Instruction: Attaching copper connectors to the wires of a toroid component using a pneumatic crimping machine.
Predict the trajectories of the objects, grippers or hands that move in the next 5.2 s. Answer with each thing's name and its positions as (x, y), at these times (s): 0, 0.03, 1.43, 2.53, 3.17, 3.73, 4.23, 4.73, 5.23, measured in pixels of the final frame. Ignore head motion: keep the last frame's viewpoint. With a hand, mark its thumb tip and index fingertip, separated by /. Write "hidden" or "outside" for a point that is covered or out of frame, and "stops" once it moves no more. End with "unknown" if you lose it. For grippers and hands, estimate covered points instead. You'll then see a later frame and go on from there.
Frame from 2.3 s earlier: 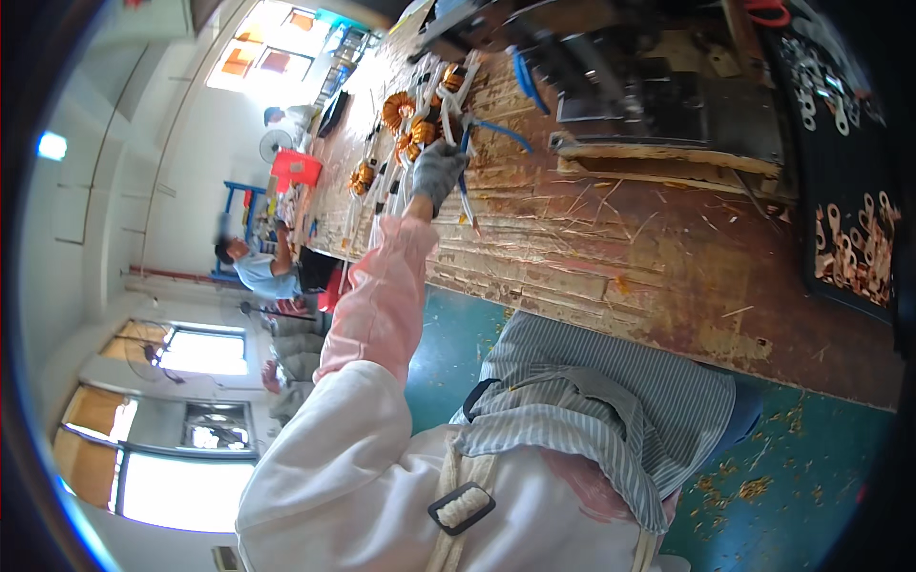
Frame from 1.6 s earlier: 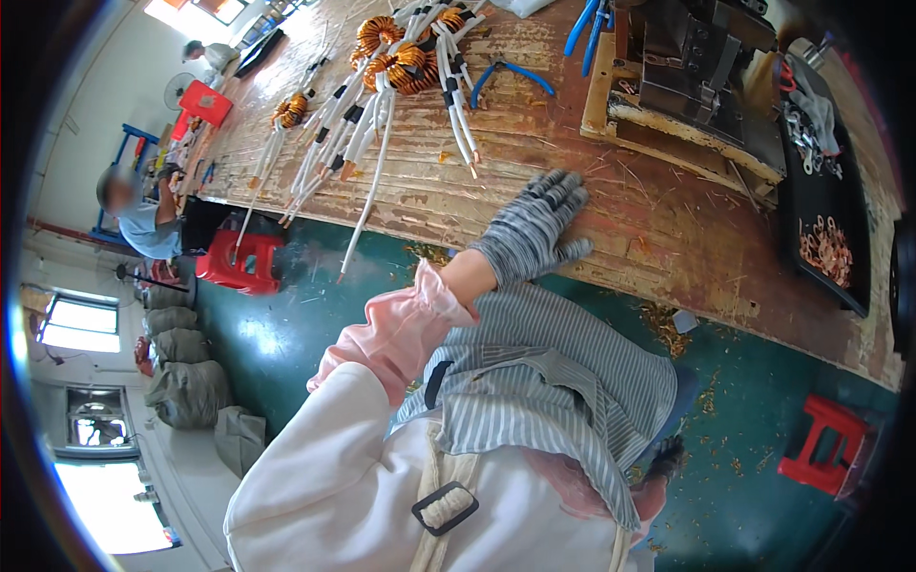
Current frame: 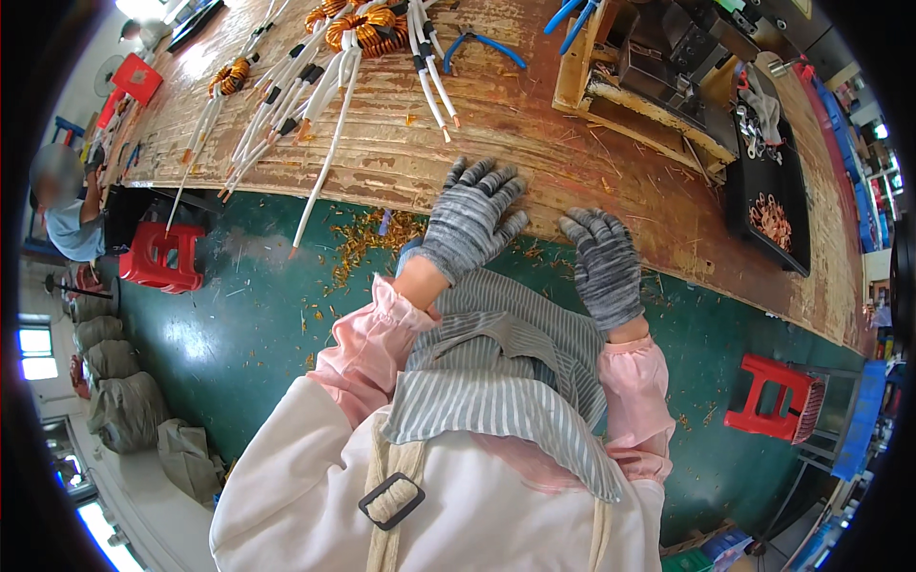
left hand: (521, 216)/(519, 182) (521, 222)/(521, 190) (467, 197)/(460, 163) (502, 223)/(508, 194) (561, 264)/(573, 237) (588, 206)/(596, 194) (585, 281)/(597, 263) (467, 198)/(469, 181) (445, 176)/(441, 161)
right hand: (588, 245)/(571, 221) (589, 249)/(571, 226) (576, 232)/(567, 210) (581, 210)/(567, 192) (634, 267)/(629, 242) (657, 277)/(655, 251) (673, 259)/(673, 242) (625, 174)/(620, 150) (605, 143)/(605, 131)

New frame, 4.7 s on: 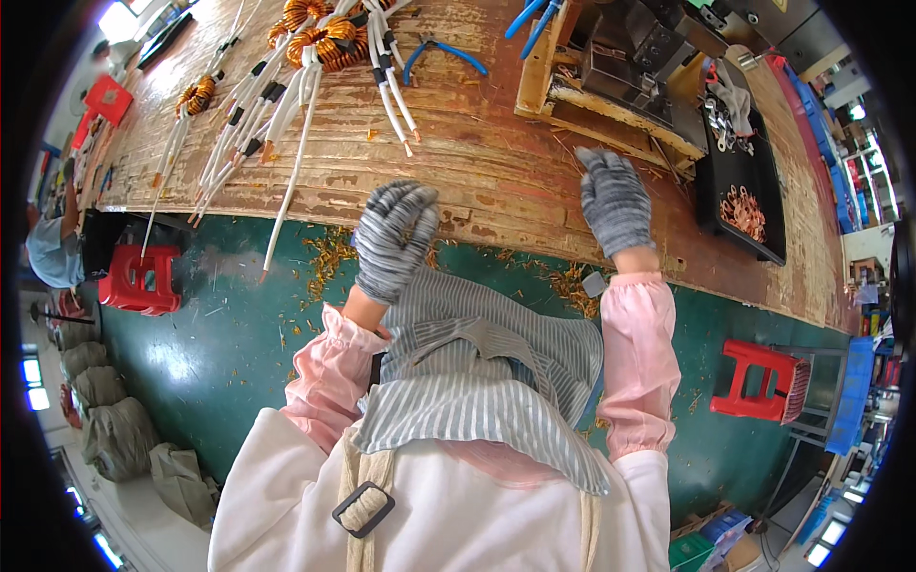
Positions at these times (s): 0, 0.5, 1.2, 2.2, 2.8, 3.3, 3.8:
left hand: (432, 212)/(433, 195) (410, 190)/(405, 175) (415, 197)/(409, 181) (414, 227)/(410, 209) (431, 34)/(420, 29) outside outside
right hand: (591, 177)/(585, 153) (571, 147)/(571, 134) (571, 161)/(573, 148) (669, 385)/(670, 394) (636, 426)/(636, 430) (667, 373)/(665, 378) (625, 221)/(631, 224)

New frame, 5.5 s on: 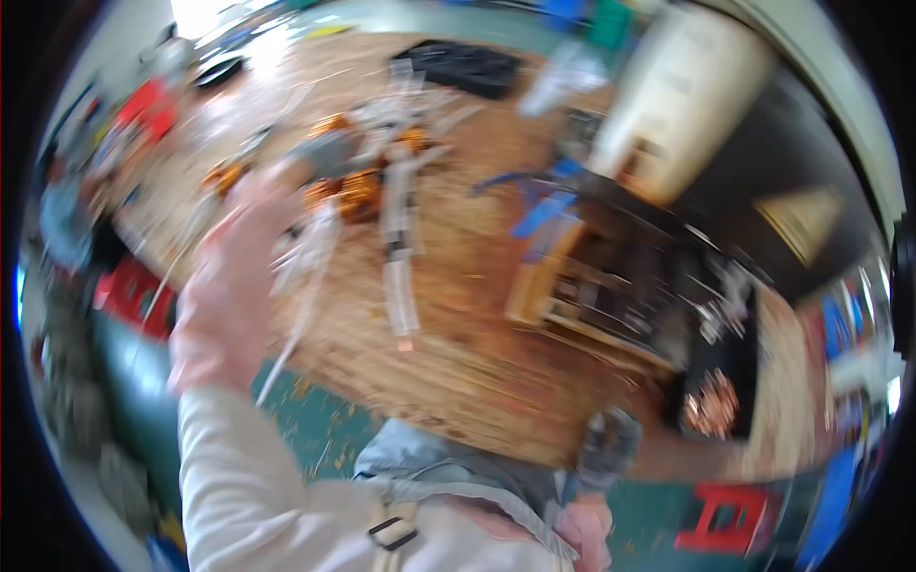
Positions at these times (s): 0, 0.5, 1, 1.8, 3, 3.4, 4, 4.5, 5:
large copper toroid coil with white leads: (345, 193) (357, 215) (237, 193) (310, 482) outside outside (583, 439) (453, 405) (424, 334)
left hand: (376, 151)/(376, 138) (709, 252)/(714, 242) (238, 202)/(224, 165) (318, 537)/(346, 548) outside/(746, 500) (706, 449)/(751, 401) (452, 446)/(474, 368) (413, 457)/(466, 414) (425, 345)/(484, 310)
right hand: (597, 419)/(602, 412) (583, 412)/(595, 407) (590, 415)/(591, 420) (384, 528)/(360, 518) (571, 551)/(518, 535) (624, 538)/(742, 516) (601, 486)/(598, 450) (531, 550)/(519, 507) (629, 465)/(638, 448)

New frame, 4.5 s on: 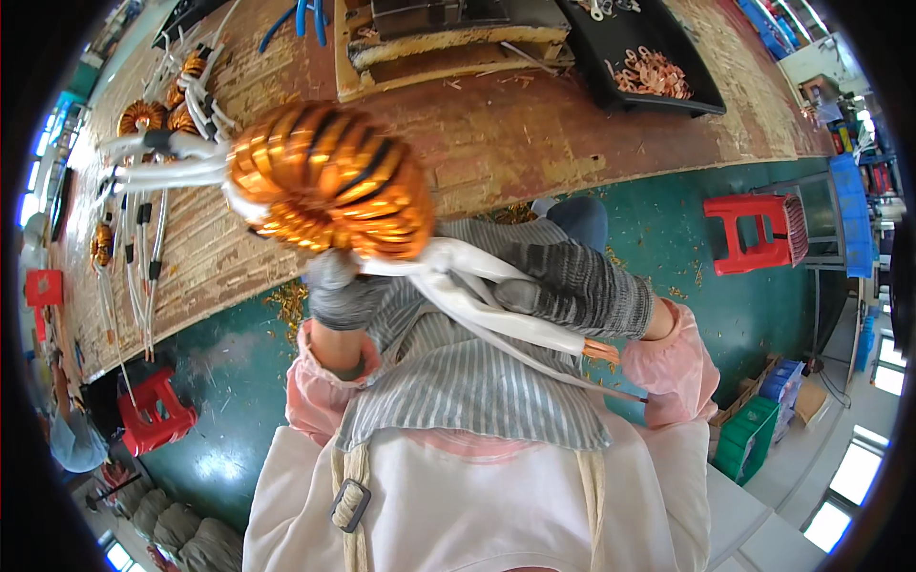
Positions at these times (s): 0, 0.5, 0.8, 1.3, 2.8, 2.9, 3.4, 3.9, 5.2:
large copper toroid coil with white leads: (329, 183) (244, 91) (196, 77) (108, 210) hidden hidden hidden (87, 299) (179, 111)
left hand: (302, 261)/(348, 184) (245, 134)/(289, 64) (223, 121)/(260, 55) (128, 271)/(126, 194) unknown
right hand: (499, 315)/(452, 256) (591, 152)/(594, 129) (641, 55)/(636, 50) (625, 76)/(619, 61) (229, 119)/(255, 103) (226, 119)/(251, 94) (193, 177)/(215, 153) (401, 141)/(391, 133) (493, 121)/(495, 106)

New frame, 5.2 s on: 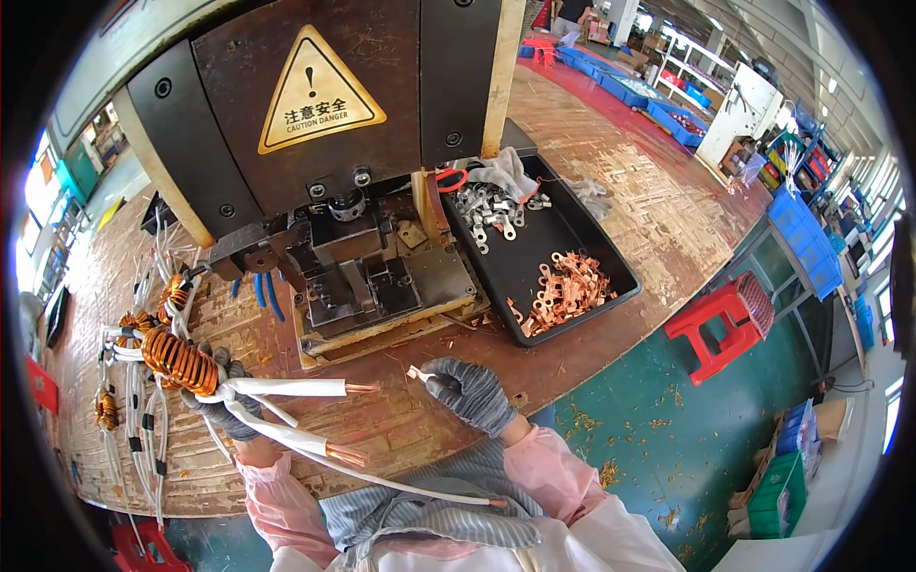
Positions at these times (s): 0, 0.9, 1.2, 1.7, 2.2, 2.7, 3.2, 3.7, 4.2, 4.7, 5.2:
large copper toroid coil with white leads: (179, 360) (191, 350) (194, 353) (184, 376) (208, 357) (212, 354) (208, 344) (198, 348) stops
copper ring connector: (417, 373) (412, 387) (414, 387) (407, 382) hidden hidden hidden (433, 358) (391, 376) (392, 381) (396, 346)
left hand: (182, 397)/(191, 350) (192, 392)/(203, 350) (196, 396)/(206, 353) (211, 431)/(203, 375) (223, 399)/(225, 351) (222, 393)/(225, 344) (224, 395)/(222, 379) (203, 396)/(201, 338) (195, 395)/(204, 336) (194, 386)/(201, 336) (199, 399)/(204, 341)
right hand: (429, 385)/(429, 370) (430, 388)/(431, 379) (431, 387)/(432, 379) (422, 385)/(430, 377) (447, 372)/(449, 365) (445, 367)/(452, 365) (440, 377)/(441, 372) (451, 365)/(446, 351) (416, 378)/(402, 363) (411, 384)/(399, 368) (414, 339)/(401, 327)

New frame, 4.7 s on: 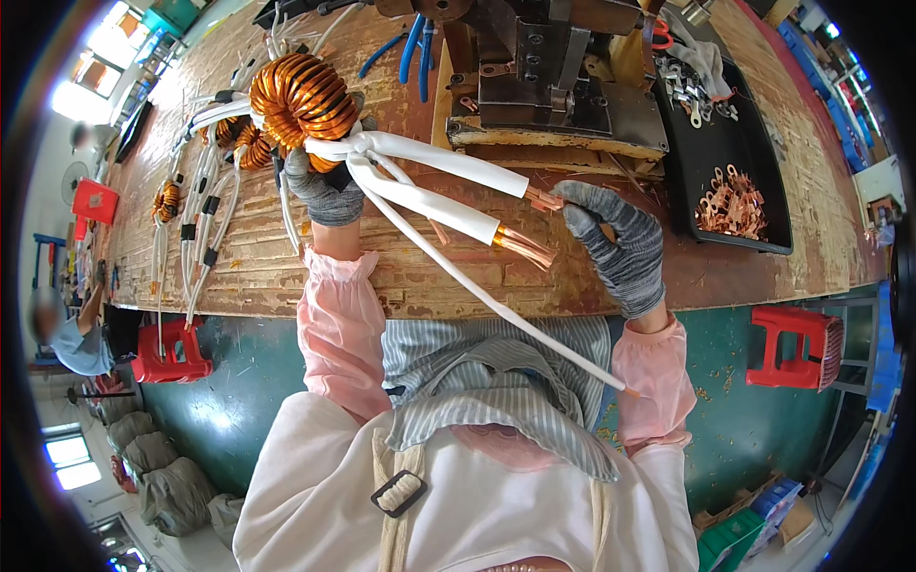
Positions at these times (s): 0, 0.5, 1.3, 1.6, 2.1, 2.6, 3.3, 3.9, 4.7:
large copper toroid coil with white leads: (303, 104) (300, 106) (296, 108) (300, 110) (281, 129) (297, 119) (295, 111) (292, 111) (283, 119)
copper ring connector: (551, 203) (575, 164) (565, 138) (565, 163) (553, 170) (571, 123) (564, 101) (535, 102) (535, 148)
left hand: (283, 158)/(310, 107) (284, 170)/(314, 107) (291, 159)/(305, 113) (291, 163)/(305, 107) (283, 178)/(296, 120) (299, 174)/(314, 106) (302, 155)/(316, 108) (297, 156)/(313, 110) (284, 166)/(301, 123)
right hand: (572, 216)/(568, 191) (601, 164)/(588, 146) (595, 137)/(573, 119) (603, 151)/(565, 145) (576, 165)/(553, 159) (603, 121)/(585, 106) (592, 95)/(577, 85) (609, 80)/(600, 75) (709, 86)/(705, 78)

